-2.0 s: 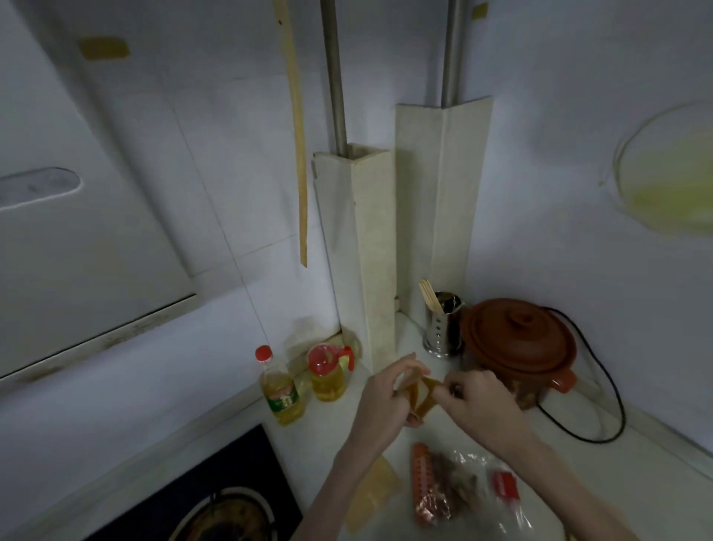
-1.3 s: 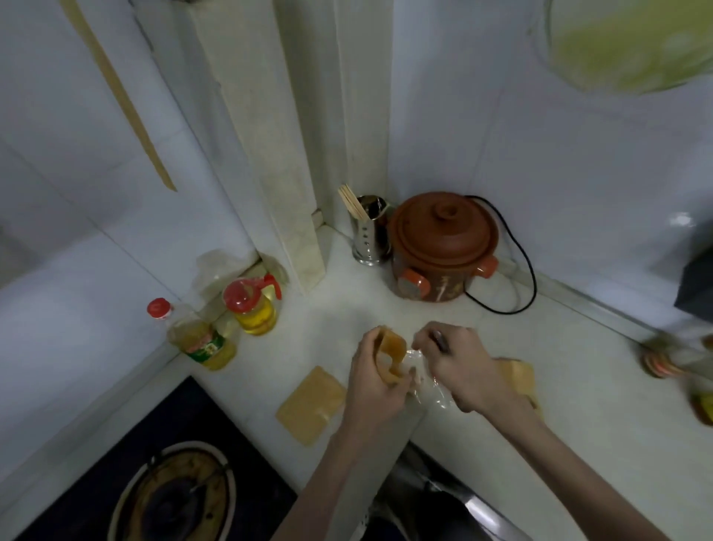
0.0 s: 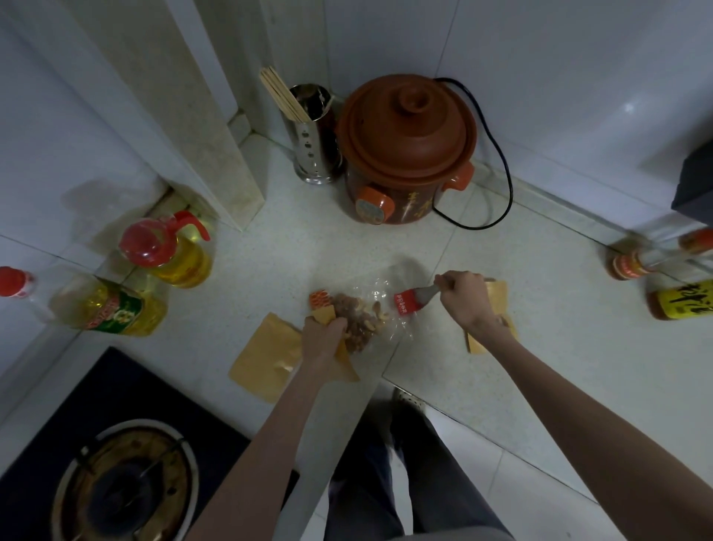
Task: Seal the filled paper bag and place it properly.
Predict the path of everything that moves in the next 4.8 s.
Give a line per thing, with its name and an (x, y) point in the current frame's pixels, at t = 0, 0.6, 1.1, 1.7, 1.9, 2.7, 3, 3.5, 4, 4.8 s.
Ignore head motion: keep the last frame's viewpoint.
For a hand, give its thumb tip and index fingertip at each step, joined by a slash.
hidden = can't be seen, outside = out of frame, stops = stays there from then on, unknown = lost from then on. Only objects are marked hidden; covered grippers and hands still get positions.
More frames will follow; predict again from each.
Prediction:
kraft paper pouch with window: (332, 340) (326, 320) (334, 320) (334, 317) (331, 315) (331, 318) (332, 321) (333, 321) (331, 314) (447, 299)
white spoon with red pattern: (421, 294) (419, 285) (424, 296) (395, 301) (387, 301) (383, 300) (391, 295) (424, 288) (462, 280) (509, 277)
clear plastic bag of nuts: (363, 313) (376, 292) (380, 298) (372, 296) (366, 295) (363, 298) (368, 299) (368, 295) (370, 287) (364, 289)
left hand: (343, 325)/(337, 322) (341, 319)/(338, 311) (352, 323)/(345, 307) (346, 320)/(340, 317) (343, 321)/(336, 322) (340, 319)/(334, 319) (339, 318)/(332, 317) (340, 315)/(337, 312) (345, 308)/(334, 303) (466, 298)/(453, 276)
right hand: (441, 279)/(443, 299) (449, 269)/(437, 284) (448, 290)/(448, 310) (422, 292)/(420, 303) (420, 296)/(409, 303) (403, 301)/(393, 298) (419, 303)/(406, 300) (445, 291)/(436, 290) (490, 282)/(479, 284) (557, 251)/(540, 260)

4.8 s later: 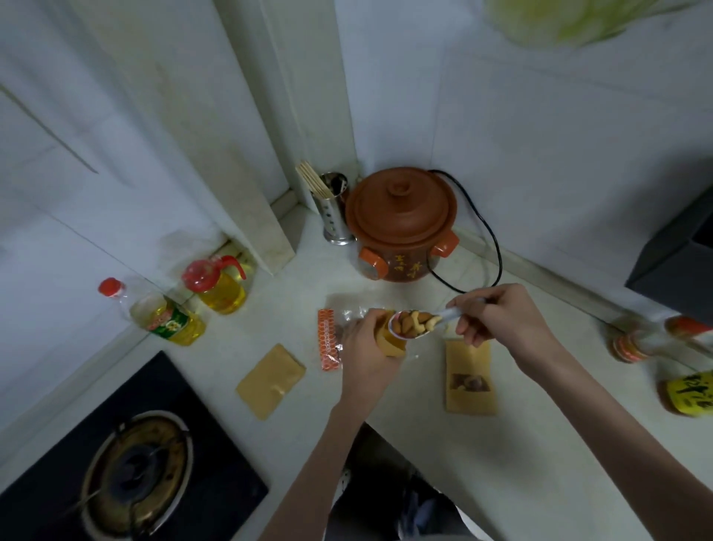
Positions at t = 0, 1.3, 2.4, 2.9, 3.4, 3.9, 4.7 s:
kraft paper pouch with window: (389, 338) (377, 339) (384, 357) (391, 350) (411, 337) (365, 370) (321, 361)
white spoon with red pattern: (424, 321) (455, 327) hidden (437, 291) (443, 316) (458, 337) (405, 319)
left hand: (406, 339)/(395, 319) (398, 348)/(387, 323) (399, 371)/(390, 342) (405, 365)/(395, 336) (433, 348)/(415, 319) (385, 381)/(367, 354) (333, 345)/(324, 339)
right hand: (464, 305)/(449, 310) (450, 281)/(449, 294) (445, 324)/(445, 321) (425, 297)/(424, 302) (422, 315)/(418, 316) (442, 302)/(440, 322) (410, 313)/(413, 326)

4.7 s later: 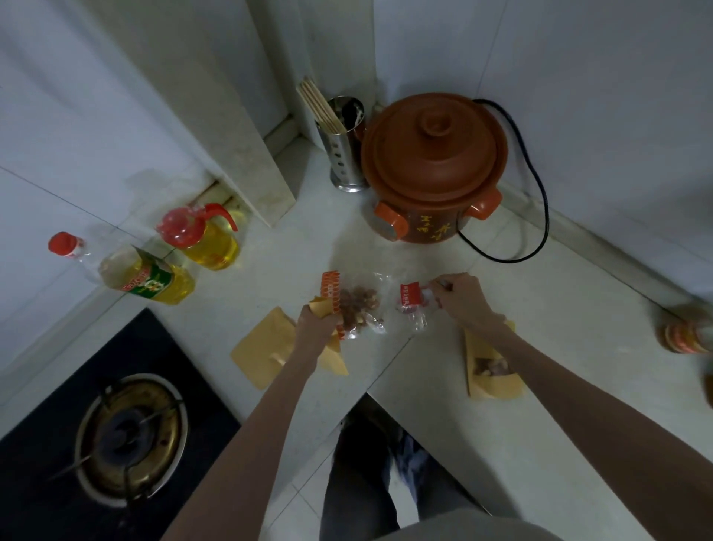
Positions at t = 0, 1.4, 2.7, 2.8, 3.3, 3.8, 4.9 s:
kraft paper pouch with window: (326, 335) (325, 325) (318, 319) (318, 318) (320, 317) (322, 318) (381, 312)
white spoon with red pattern: (427, 292) (381, 296) (395, 294) (401, 292) (429, 290) (448, 284) (418, 302)
clear plastic bag of nuts: (372, 302) (362, 301) (364, 300) (364, 299) (361, 298) (365, 298) (365, 315)
left hand: (340, 318)/(329, 309) (343, 325)/(336, 309) (331, 319)/(329, 314) (331, 318)/(329, 311) (332, 313)/(331, 304) (337, 314)/(328, 299) (409, 326)/(377, 294)
right hand: (432, 286)/(435, 300) (391, 295)/(392, 306) (417, 297)/(409, 291) (423, 297)/(411, 289) (448, 293)/(441, 289) (478, 291)/(466, 287) (472, 263)/(450, 285)

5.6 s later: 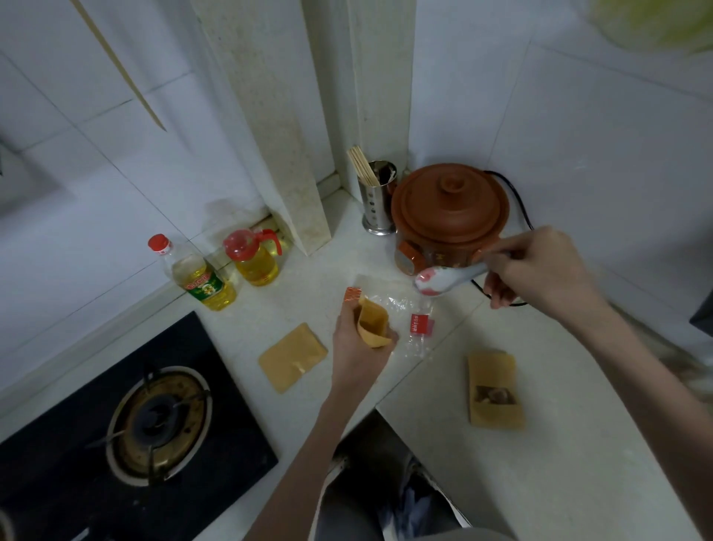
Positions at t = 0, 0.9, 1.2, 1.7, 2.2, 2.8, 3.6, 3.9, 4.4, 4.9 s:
kraft paper pouch with window: (373, 325) (343, 365) (339, 343) (340, 338) (342, 330) (346, 329) (338, 323) (338, 324) (343, 320) (407, 304)
white spoon with red pattern: (448, 278) (464, 333) (444, 315) (399, 329) (396, 316) (387, 316) (400, 317) (430, 321) (456, 319) (465, 291)
clear plastic bag of nuts: (390, 319) (390, 319) (385, 312) (379, 310) (376, 303) (375, 311) (379, 317) (376, 314) stops
left hand: (397, 332)/(373, 306) (355, 376)/(345, 354) (356, 338)/(341, 323) (359, 342)/(352, 324) (360, 330)/(354, 318) (361, 331)/(359, 317) (352, 325)/(354, 320) (349, 328)/(351, 323) (362, 324)/(350, 310) (415, 312)/(415, 295)
right hand: (500, 261)/(476, 270) (490, 336)/(479, 338) (468, 322)/(457, 317) (431, 324)/(429, 332) (422, 314)/(418, 321) (410, 330)/(402, 330) (424, 324)/(420, 317) (456, 336)/(444, 325) (486, 333)/(475, 327) (510, 287)/(494, 289)

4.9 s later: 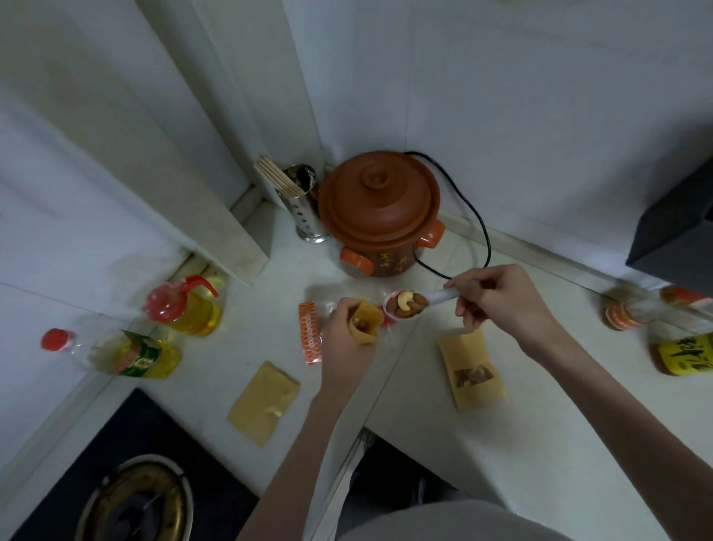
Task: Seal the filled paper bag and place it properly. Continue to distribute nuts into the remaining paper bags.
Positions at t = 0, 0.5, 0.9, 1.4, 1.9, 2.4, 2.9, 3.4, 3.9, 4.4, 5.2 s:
kraft paper pouch with window: (364, 325) (385, 313) (401, 327) (393, 337) (433, 352) (457, 355) (469, 343) (468, 372) (496, 392) (513, 391) (513, 387)
white spoon with red pattern: (419, 301) (414, 296) (445, 304) (532, 363) (488, 354) (534, 375) (513, 349) (533, 370) (562, 430) (558, 411) (417, 405)
left hand: (375, 330)/(370, 313) (411, 320)/(379, 290) (426, 334)/(402, 302) (435, 334)/(399, 311) (469, 327)/(416, 311) (452, 322)/(443, 325) (506, 388)/(475, 315) (480, 383)/(471, 359) (494, 394)/(496, 386) (482, 384)/(465, 364) (294, 431)/(289, 420)
right hand: (462, 285)/(447, 292) (452, 268)/(439, 284) (474, 267)/(472, 289) (510, 277)/(505, 305) (453, 356)/(479, 373) (472, 327)/(498, 345) (486, 333)/(516, 369) (508, 363)/(507, 358) (519, 378)/(516, 383) (538, 363)/(534, 356) (408, 368)/(411, 387)

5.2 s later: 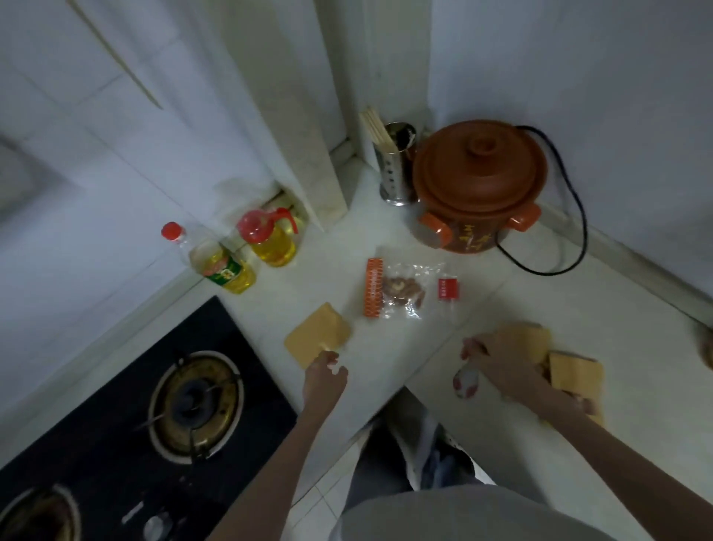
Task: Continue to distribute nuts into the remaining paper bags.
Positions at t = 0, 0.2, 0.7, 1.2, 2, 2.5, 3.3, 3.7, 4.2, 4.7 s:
kraft paper pouch: (317, 335) (319, 333) (320, 334) (341, 268) (361, 218) (375, 226) (381, 252) (382, 253) (419, 274) (419, 295)
white spoon with red pattern: (468, 376) (444, 370) (415, 377) (416, 361) (379, 316) (380, 321) (376, 331) (376, 327) (414, 288) (412, 301)
left hand: (342, 368)/(339, 358) (320, 355)/(305, 334) (321, 360)/(317, 321) (338, 281)/(325, 257) (337, 240)/(346, 239) (341, 236)/(361, 218) (352, 271)/(372, 259) (353, 275)/(374, 269) (381, 285)/(401, 291) (385, 296)/(400, 316)
right hand: (468, 339)/(466, 358) (453, 339)/(445, 353) (427, 340)/(420, 359) (403, 296)/(396, 312) (336, 172)/(330, 225) (374, 180)/(347, 231) (378, 214)/(359, 254) (381, 220)/(361, 252) (390, 274)/(392, 302) (392, 281)/(399, 320)

